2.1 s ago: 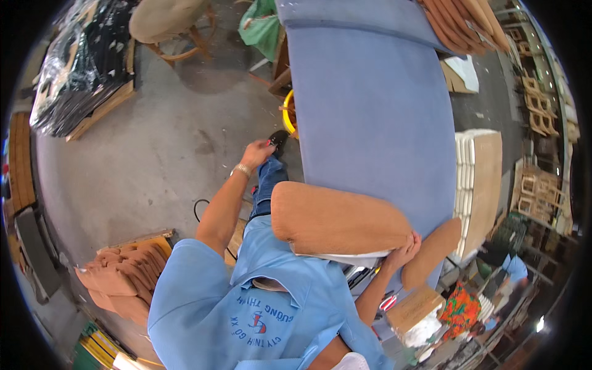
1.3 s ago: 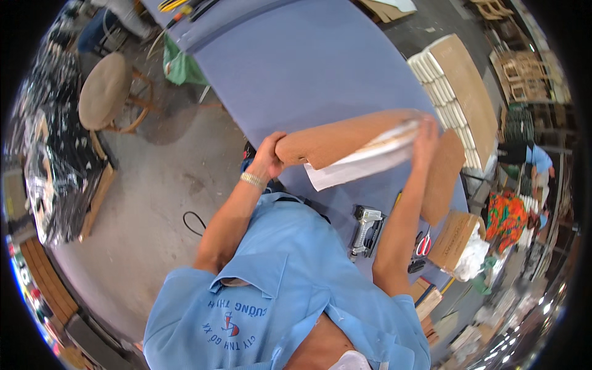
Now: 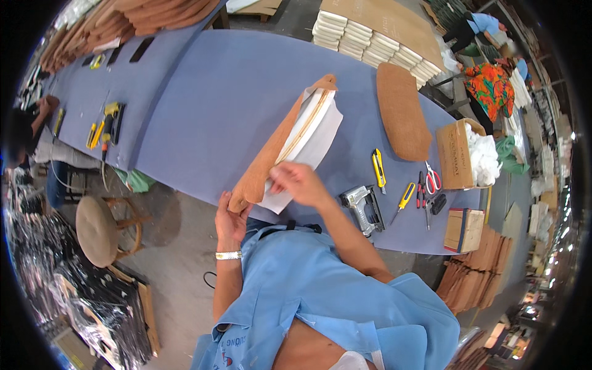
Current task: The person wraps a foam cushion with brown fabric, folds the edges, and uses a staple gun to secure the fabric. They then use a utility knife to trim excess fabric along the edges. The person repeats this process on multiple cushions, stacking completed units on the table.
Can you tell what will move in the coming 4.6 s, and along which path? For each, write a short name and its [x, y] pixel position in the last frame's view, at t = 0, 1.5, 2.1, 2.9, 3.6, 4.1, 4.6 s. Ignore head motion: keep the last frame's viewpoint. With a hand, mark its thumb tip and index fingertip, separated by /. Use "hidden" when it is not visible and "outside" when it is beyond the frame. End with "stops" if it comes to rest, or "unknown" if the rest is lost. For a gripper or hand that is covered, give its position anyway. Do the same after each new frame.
brown fabric-covered foam cushion: [289, 146] [285, 156] [283, 139] [255, 158] [259, 156] [261, 165] [264, 165]
left hand: [226, 194]/[234, 189] [220, 200]/[234, 198] [238, 178]/[245, 170] [223, 205]/[232, 202] [226, 194]/[243, 192] [257, 216]/[234, 199] [260, 216]/[253, 201]
right hand: [273, 170]/[270, 179] [337, 117]/[337, 111] [317, 99]/[308, 94] [277, 192]/[281, 200] [249, 189]/[269, 200] stops

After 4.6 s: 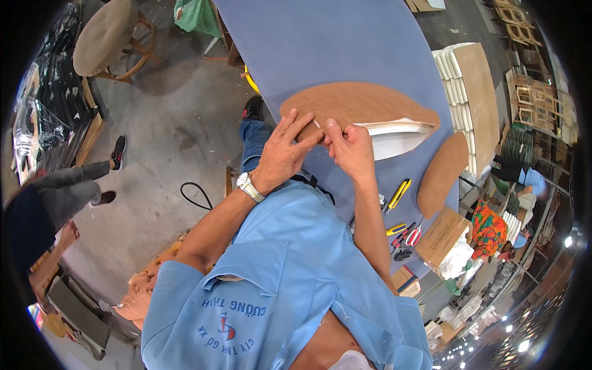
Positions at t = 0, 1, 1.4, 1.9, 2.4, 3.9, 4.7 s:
brown fabric-covered foam cushion: [361, 117] [366, 108] [366, 105] [371, 98] [367, 100] [368, 83] [369, 99]
left hand: [307, 148]/[319, 131] [306, 133]/[316, 116] [309, 129]/[306, 101] [303, 118]/[310, 101] [302, 121]/[312, 111] [299, 92]/[297, 71] [291, 105]/[293, 83]
right hand: [327, 120]/[328, 145] [328, 110]/[325, 134] [322, 111]/[323, 134] [329, 93]/[323, 118] [321, 100]/[322, 123] [306, 90]/[301, 104] [299, 108]/[291, 116]

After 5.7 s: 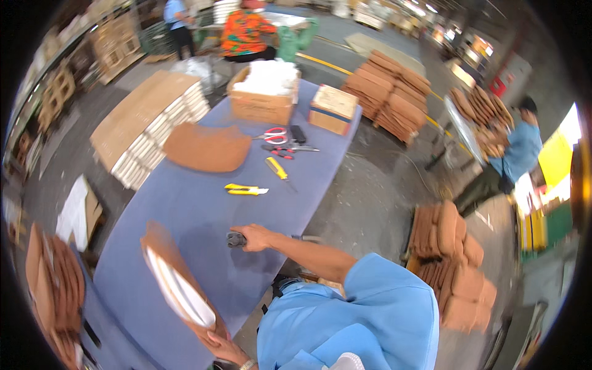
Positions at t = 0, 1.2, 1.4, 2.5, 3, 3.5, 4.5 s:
brown fabric-covered foam cushion: [183, 287] [194, 288] [194, 288] [196, 288] [195, 288] [200, 281] [223, 271]
silver pneumatic staple gun: [239, 240] [238, 307] [235, 308] [243, 309] [246, 311] [261, 273] [279, 220]
left hand: [208, 332]/[195, 331] [233, 313]/[206, 318] [234, 314]/[206, 317] [243, 320]/[207, 317] [241, 324]/[205, 319] [237, 316]/[209, 316] [267, 320]/[240, 312]
right hand: [243, 250]/[229, 232] [247, 315]/[226, 306] [244, 316]/[222, 308] [247, 321]/[223, 313] [249, 322]/[223, 314] [271, 281]/[245, 274] [213, 191]/[206, 183]

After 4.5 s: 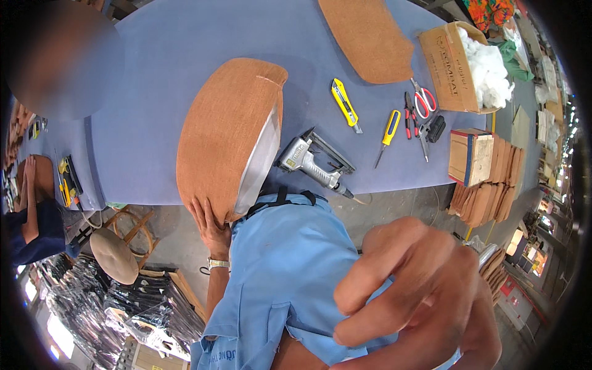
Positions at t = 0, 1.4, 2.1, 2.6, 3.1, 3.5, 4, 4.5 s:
brown fabric-covered foam cushion: [231, 137] [246, 179] [253, 177] [260, 168] [263, 164] [268, 161] [266, 166] [272, 170]
left hand: [220, 218]/[205, 197] [239, 238]/[227, 196] [280, 193]/[284, 142] [283, 181]/[294, 135] [281, 179]/[302, 137] [275, 177]/[300, 139] [286, 156]/[290, 118] [298, 148]/[291, 112]
right hand: [360, 364]/[373, 365] [276, 144]/[297, 139] [303, 149]/[315, 161] [311, 143]/[318, 155] [314, 145]/[321, 160] [310, 146]/[313, 159] [300, 143]/[303, 153] [302, 143]/[301, 150]

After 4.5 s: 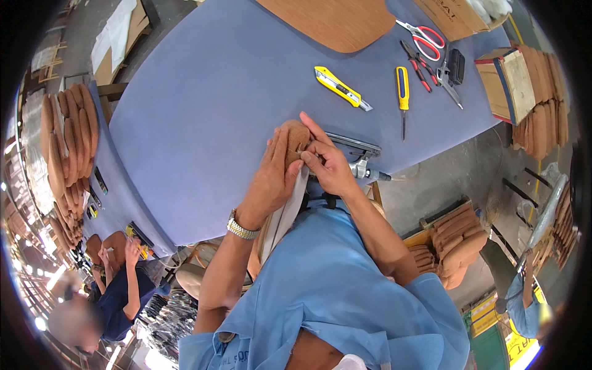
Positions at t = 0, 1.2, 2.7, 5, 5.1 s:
silver pneumatic staple gun: [355, 159] [340, 179] [338, 172] [338, 178] [336, 180]
left hand: [299, 162]/[280, 129] [301, 165]/[285, 132] [303, 168]/[286, 135] [283, 169]/[281, 144] [295, 180]/[282, 148]
right hand: [301, 156]/[306, 160] [332, 196]/[325, 152] [331, 187]/[322, 149] [334, 193]/[320, 161] [332, 194]/[318, 162]

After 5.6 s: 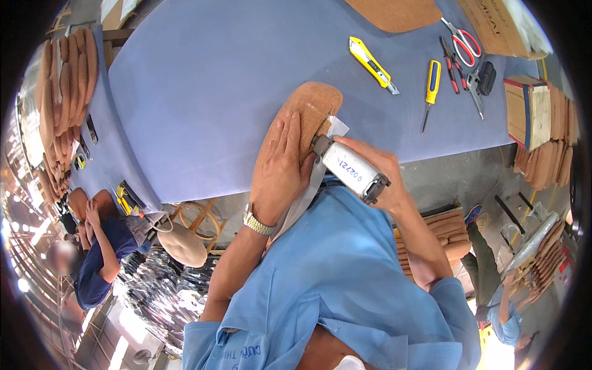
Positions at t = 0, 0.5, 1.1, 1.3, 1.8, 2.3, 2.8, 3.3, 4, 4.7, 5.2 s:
silver pneumatic staple gun: [351, 169] [350, 172] [348, 179] [347, 183] [346, 186] [341, 173] [360, 151] [353, 153] [340, 170] [345, 178] [364, 177]
left hand: [312, 155]/[294, 113] [310, 157]/[296, 112] [304, 163]/[296, 114] [305, 163]/[297, 114] [306, 161]/[289, 117] [304, 151]/[293, 111] [287, 125]/[288, 102] [315, 155]/[294, 111] [305, 156]/[283, 117] [305, 161]/[290, 119] [319, 156]/[301, 119]
right hand: [344, 181]/[339, 137] [341, 182]/[339, 138] [338, 189]/[335, 146] [340, 194]/[336, 152] [336, 196]/[335, 157] [335, 187]/[328, 146] [351, 168]/[345, 130] [345, 166]/[339, 127] [333, 184]/[327, 140] [335, 187]/[330, 150] [351, 185]/[345, 151]

